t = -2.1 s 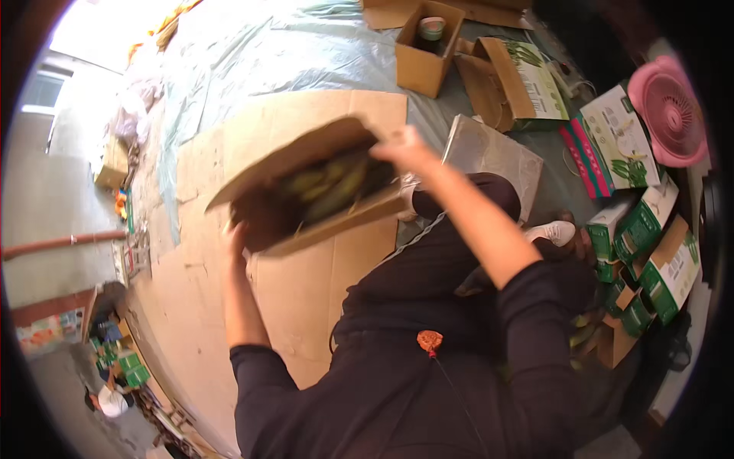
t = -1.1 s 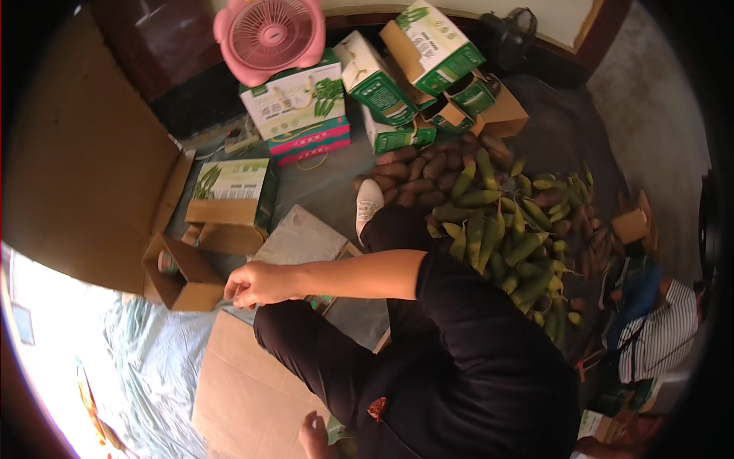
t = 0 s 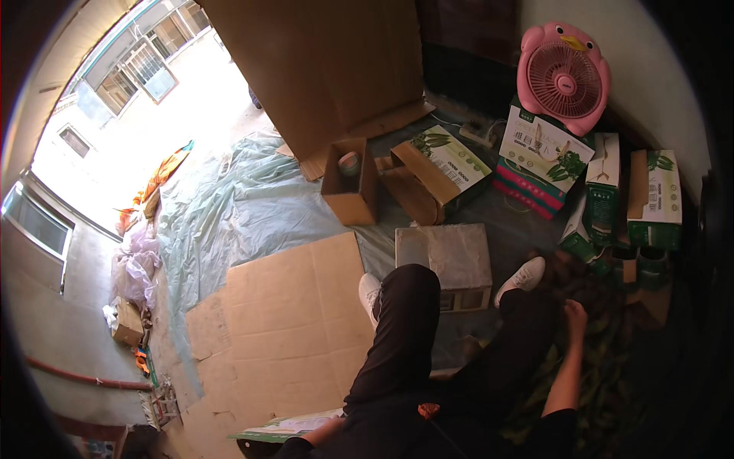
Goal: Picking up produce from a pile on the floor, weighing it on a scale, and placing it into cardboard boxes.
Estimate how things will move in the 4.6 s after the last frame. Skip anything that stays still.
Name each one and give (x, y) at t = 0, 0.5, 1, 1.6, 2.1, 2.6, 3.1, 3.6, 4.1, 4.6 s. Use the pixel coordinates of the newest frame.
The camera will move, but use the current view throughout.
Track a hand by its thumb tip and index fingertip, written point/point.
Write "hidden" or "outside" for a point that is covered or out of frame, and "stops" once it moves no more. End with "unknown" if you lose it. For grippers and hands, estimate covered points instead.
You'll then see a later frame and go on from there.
green and white carton with open brown flaps and yellow handles: (654, 197) (654, 197) (654, 197) (654, 197) (656, 208) (661, 217) (674, 227) (634, 260) (536, 204) (457, 230)
left hand: (346, 403)/(346, 398) (348, 289)/(351, 279) (428, 273)/(435, 260) (421, 262)/(426, 252) (414, 260)/(418, 249) (413, 260)/(416, 248) (406, 260)/(408, 250) (390, 264)/(395, 254) (387, 264)/(391, 252) (382, 266)/(385, 249)
right hand: (566, 308)/(567, 301) (550, 319)/(554, 312) (570, 299)/(571, 296) (620, 255)/(618, 256) (636, 243)/(632, 236) (641, 240)/(642, 236) (672, 262)/(674, 256) (655, 249)/(650, 246) (562, 202)/(555, 203) (420, 274)/(432, 248)

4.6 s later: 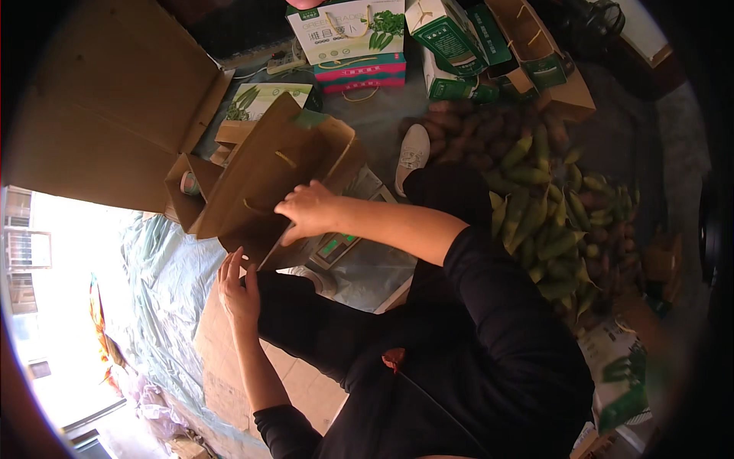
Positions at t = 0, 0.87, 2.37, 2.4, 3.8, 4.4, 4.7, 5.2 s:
green and white carton with open brown flaps and yellow handles: (281, 184) (326, 168) (311, 172) (313, 169) (312, 175) (311, 174) (318, 167) (318, 172)
green radish: hidden (499, 227) (500, 207) (502, 203) hidden hidden hidden hidden
green radish: hidden (522, 214) hidden hidden hidden (512, 214) (518, 218) (515, 201)
left hand: (252, 266)/(242, 250) (277, 263)/(268, 238) (306, 227)/(309, 218) (310, 223)/(314, 215) (299, 229)/(300, 220) (299, 228)/(296, 218) (307, 226)/(308, 221) (300, 228)/(299, 220)
right hand: (290, 244)/(284, 211) (316, 201)/(317, 198) (487, 229)/(495, 225) (492, 227)/(500, 219) (400, 133)/(397, 116) (503, 240)/(513, 239) (498, 235)/(504, 236) (497, 210)/(505, 196)

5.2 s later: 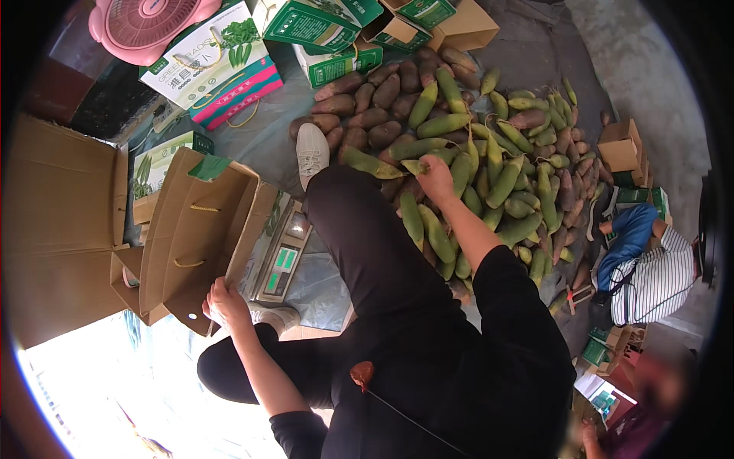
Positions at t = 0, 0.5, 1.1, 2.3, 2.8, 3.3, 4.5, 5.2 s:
green radish: (436, 158) (439, 158) (410, 123) (235, 224) stops
green radish: (459, 174) (459, 174) (459, 174) (459, 174) (455, 184) (451, 173) (447, 188) (222, 167)
right hand: (418, 177)/(421, 159) (430, 171)/(421, 157) (407, 131)/(415, 107) (372, 130)/(374, 117) (449, 214)/(456, 208) (432, 203)/(451, 200) (431, 187)/(437, 194) (297, 160)/(268, 121)

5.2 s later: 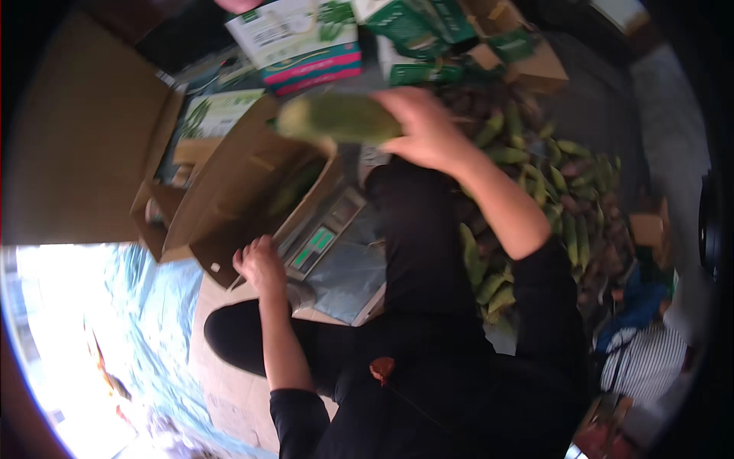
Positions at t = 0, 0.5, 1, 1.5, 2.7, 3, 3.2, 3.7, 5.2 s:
green radish: (542, 221) (542, 221) (542, 221) (549, 215) (447, 200) (452, 202) (455, 194) (461, 172) (263, 201)
left hand: (271, 247)/(270, 242) (270, 244)/(265, 240) (257, 250)/(253, 243) (260, 246)/(253, 241) (265, 249)/(261, 242) (271, 253)/(269, 246) (273, 252)/(273, 246) (273, 250)/(277, 246) (269, 244)/(265, 235)
right hand: (390, 141)/(376, 96) (254, 213)/(249, 205) (498, 169)/(500, 159) (533, 225)/(553, 225) (475, 211)/(472, 193) (468, 213)/(466, 196) (468, 215)/(467, 201) (468, 202)/(475, 178) (482, 242)/(482, 238)

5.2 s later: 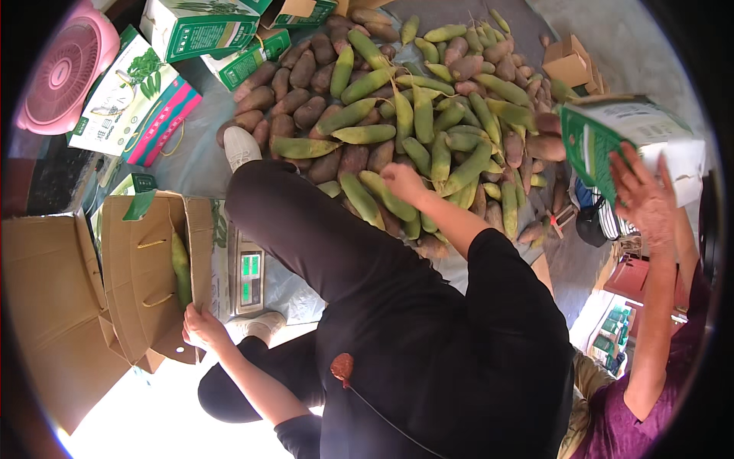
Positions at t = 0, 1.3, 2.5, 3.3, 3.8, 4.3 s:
green radish: hidden (455, 185) (157, 303) (187, 252) hidden hidden
right hand: (386, 180)/(384, 175) (450, 164)/(462, 163) (162, 309)/(126, 307) (355, 167)/(355, 159) (416, 178)/(418, 176) (438, 188)/(433, 188)

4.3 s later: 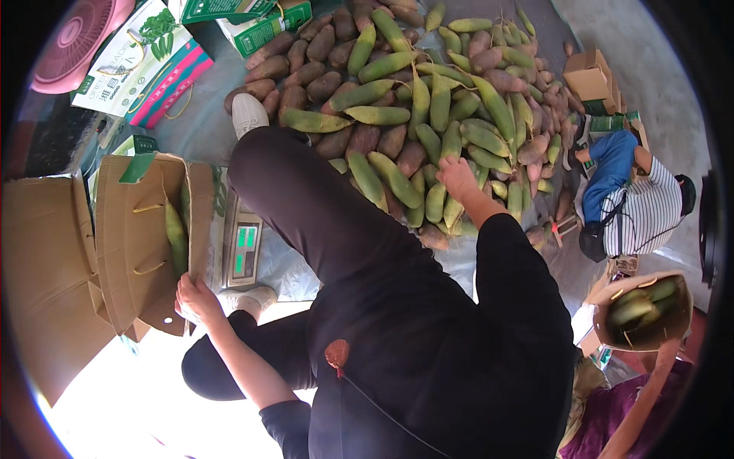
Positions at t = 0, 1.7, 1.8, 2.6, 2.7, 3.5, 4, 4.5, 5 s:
green and white carton with open brown flaps and yellow handles: (158, 241) (155, 255) (157, 254) (154, 239) (153, 240) (154, 229) (157, 250) stops
green radish: (452, 142) (151, 197) (157, 200) (187, 209) stops
green radish: hidden hidden hidden (378, 148) (386, 149) (375, 109) hidden hidden hidden
right hand: (450, 179)/(445, 178) (97, 224)/(92, 216) (103, 227)/(95, 220) (379, 140)/(378, 137) (387, 141)/(388, 137) (363, 119)/(364, 108) (380, 150)/(373, 135) (380, 150)/(375, 141) (385, 138)/(392, 134)

